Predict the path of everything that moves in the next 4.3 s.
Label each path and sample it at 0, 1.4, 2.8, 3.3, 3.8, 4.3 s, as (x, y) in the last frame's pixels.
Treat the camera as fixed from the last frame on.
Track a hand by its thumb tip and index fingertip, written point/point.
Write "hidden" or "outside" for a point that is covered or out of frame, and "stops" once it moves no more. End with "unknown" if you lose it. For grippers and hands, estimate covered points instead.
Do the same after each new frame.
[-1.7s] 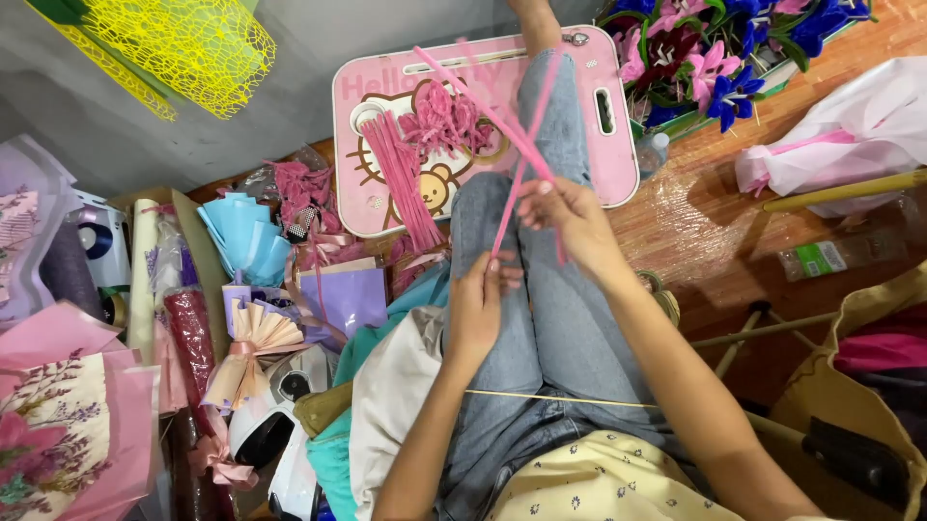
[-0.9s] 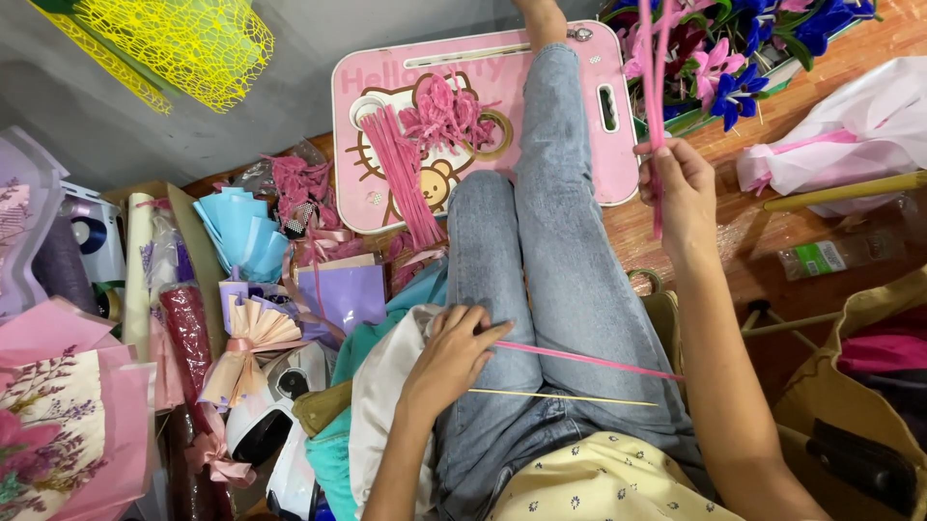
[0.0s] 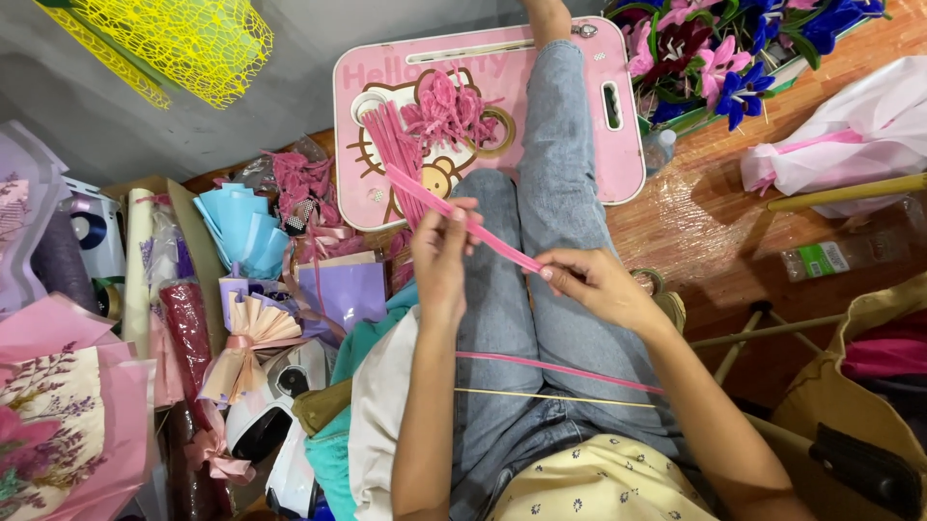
bunch of pink pipe cleaners: (478, 232) (479, 243) (509, 264) (510, 263) (505, 276) (496, 243)
left hand: (458, 209)/(472, 201) (368, 204)/(335, 192) (432, 204)/(428, 187) (406, 203)/(393, 190) (387, 205)/(387, 192) (413, 199)/(421, 183)
right hand: (545, 272)/(531, 276) (589, 269)/(582, 263) (588, 280)/(566, 281) (627, 342)/(589, 343) (606, 340)/(595, 327) (597, 278)/(582, 281)

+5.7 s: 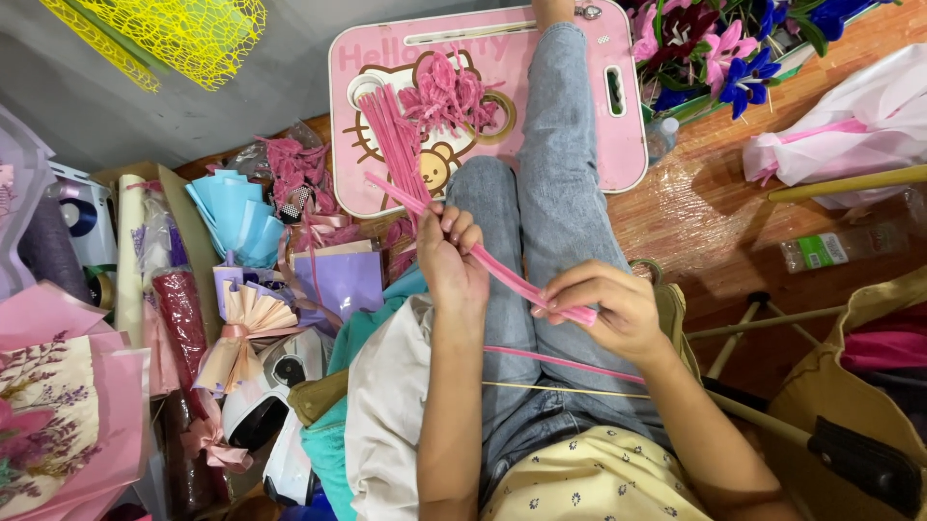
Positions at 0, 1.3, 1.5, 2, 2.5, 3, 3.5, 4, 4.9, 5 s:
bunch of pink pipe cleaners: (481, 256) (491, 288) (492, 288) (493, 291) (493, 281) (556, 270) (561, 260) (498, 307) stops
left hand: (429, 209)/(436, 212) (442, 187)/(459, 176) (448, 185)/(461, 189) (446, 186)/(459, 187) (440, 182)/(457, 188) (548, 206)/(570, 211) (535, 200)/(558, 199) (427, 210)/(428, 210) (411, 223)/(413, 225) (414, 224)/(416, 225)
right hand: (549, 317)/(546, 310) (542, 382)/(534, 385) (534, 394)/(524, 397) (533, 395)/(524, 401) (537, 360)/(518, 376) (554, 238)/(554, 236) (556, 228)/(555, 234) (552, 384)/(540, 405) (579, 368)/(541, 379) (578, 367)/(540, 380)

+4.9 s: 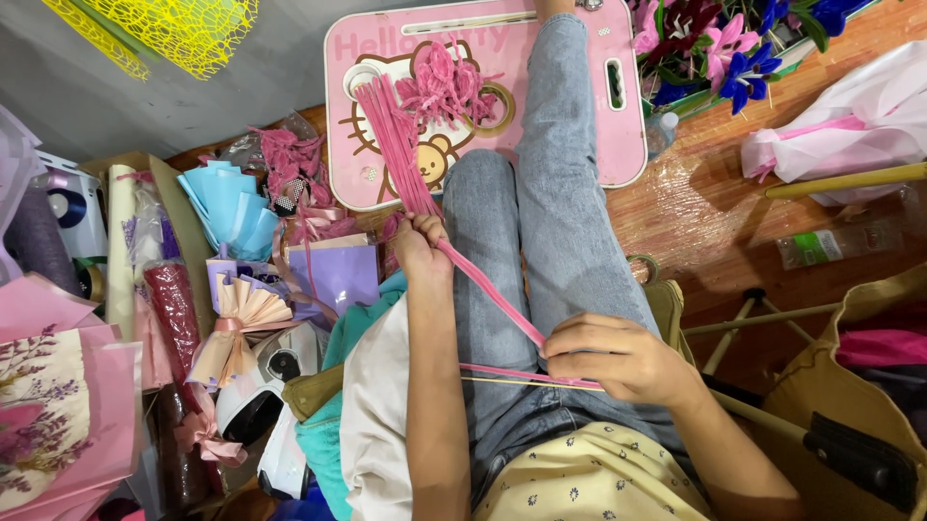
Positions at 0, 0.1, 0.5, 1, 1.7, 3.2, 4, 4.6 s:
bunch of pink pipe cleaners: (495, 295) (495, 295) (502, 264) (554, 255) (562, 257) (525, 237) (502, 278) (503, 278)
left hand: (408, 216)/(410, 217) (410, 217)/(412, 218) (414, 188)/(434, 197) (524, 196)/(542, 196) (531, 202)/(561, 177) (425, 202)/(447, 188) (392, 202)/(402, 192) (398, 212)/(396, 212)
right hand: (576, 364)/(538, 374) (575, 362)/(537, 375) (578, 310)/(551, 326) (550, 218)/(540, 220) (542, 208)/(544, 200) (586, 283)/(570, 287) (561, 376)/(542, 363) (604, 355)/(560, 348)

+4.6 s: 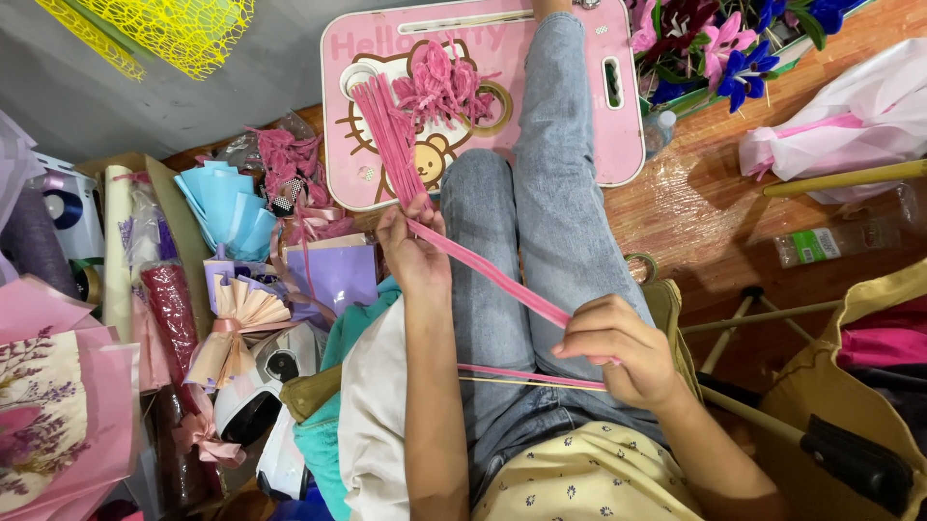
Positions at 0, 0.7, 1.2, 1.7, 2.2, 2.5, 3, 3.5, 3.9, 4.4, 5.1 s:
bunch of pink pipe cleaners: (501, 279) (548, 270) (535, 199) (541, 189) (507, 216) (521, 213) (523, 211) (548, 213) (537, 219) (490, 226) (489, 212)
left hand: (396, 213)/(393, 213) (436, 203)/(439, 202) (428, 194)/(432, 200) (499, 198)/(507, 197) (506, 217)/(508, 204) (521, 224)/(517, 212) (510, 210)/(525, 211) (508, 200)/(523, 209) (494, 200)/(511, 209) (416, 204)/(430, 204) (428, 208)/(439, 206)
right hand: (601, 357)/(558, 349) (678, 332)/(695, 321) (594, 283)/(595, 286) (517, 211)/(511, 212) (514, 210)/(510, 215) (517, 209)/(514, 208) (523, 204)/(520, 206) (522, 203)/(531, 204) (517, 230)/(524, 212) (545, 246)/(545, 256) (542, 208)/(532, 209)

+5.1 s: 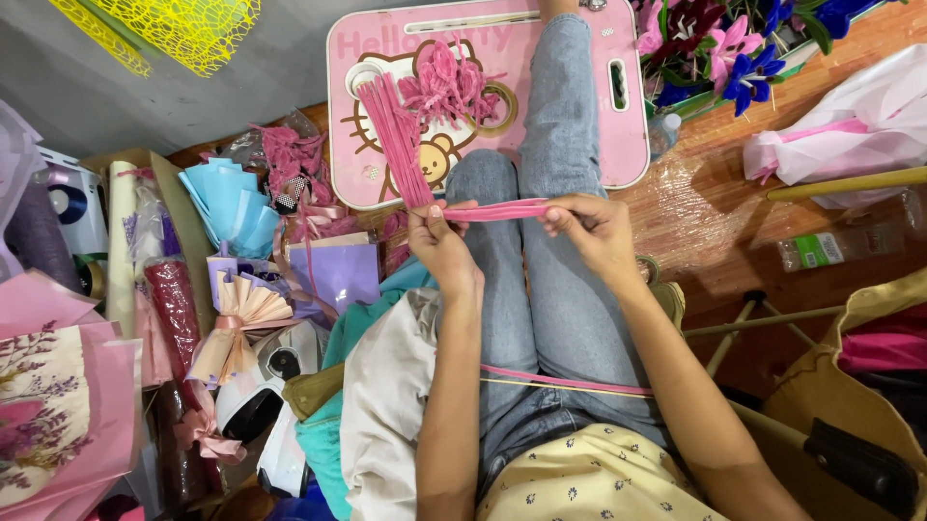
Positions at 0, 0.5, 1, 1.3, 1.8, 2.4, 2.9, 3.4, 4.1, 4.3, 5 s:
bunch of pink pipe cleaners: (495, 211) (494, 213) (502, 211) (505, 211) (498, 204) (490, 200) (488, 210) (505, 203) (548, 231) (554, 229) (529, 220)
left hand: (434, 206)/(445, 205) (433, 214)/(443, 211) (438, 212)/(453, 211) (441, 215)/(454, 214) (436, 210)/(447, 206) (491, 193)/(494, 188) (524, 194)/(521, 193) (465, 188)/(473, 188) (510, 194)/(525, 198) (493, 193)/(514, 188) (492, 194)/(498, 188)
right hand: (549, 208)/(539, 209) (548, 203)/(541, 200) (553, 197)/(549, 195) (555, 198)/(554, 194) (551, 194)/(549, 192) (542, 199)/(545, 188) (547, 190)/(550, 188) (563, 197)/(565, 201) (553, 245)/(537, 232) (563, 242)/(546, 232) (554, 234)/(542, 237)

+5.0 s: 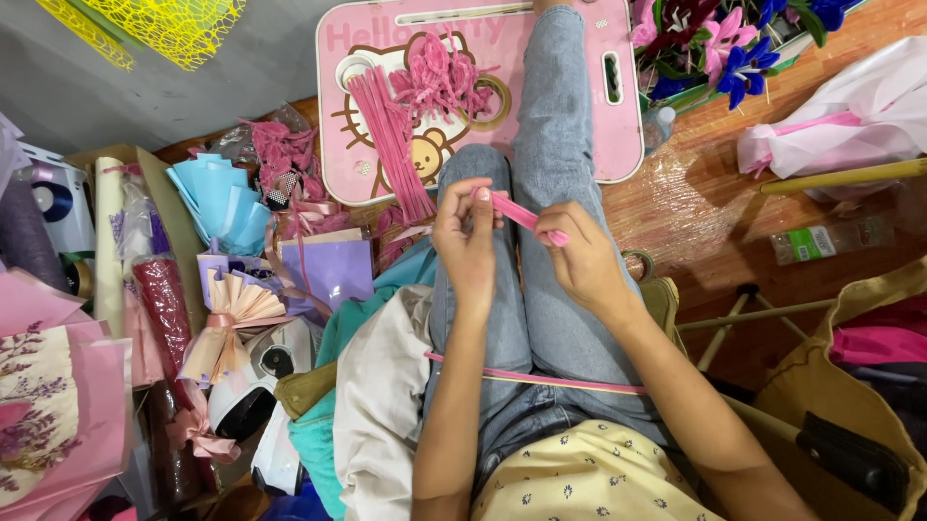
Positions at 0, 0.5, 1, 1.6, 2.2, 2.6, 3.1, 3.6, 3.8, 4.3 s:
bunch of pink pipe cleaners: (521, 216) (506, 204) (504, 199) (499, 201) (527, 210) (520, 213) (538, 204) (532, 206) (543, 207) (524, 192)
left hand: (483, 190)/(490, 184) (488, 204)/(502, 194) (508, 200)/(507, 190) (490, 188)/(498, 191) (486, 204)/(498, 200) (488, 206)/(497, 204) (508, 211)/(517, 211) (518, 209)/(518, 215) (524, 210)/(526, 213) (495, 191)/(498, 189)
right hand: (546, 231)/(535, 233) (521, 216)/(527, 221) (528, 208)/(521, 212) (510, 206)/(516, 203) (527, 197)/(533, 217) (522, 204)/(529, 222) (550, 191)/(536, 176) (563, 170)/(535, 204) (585, 151)/(561, 195) (524, 202)/(521, 168)

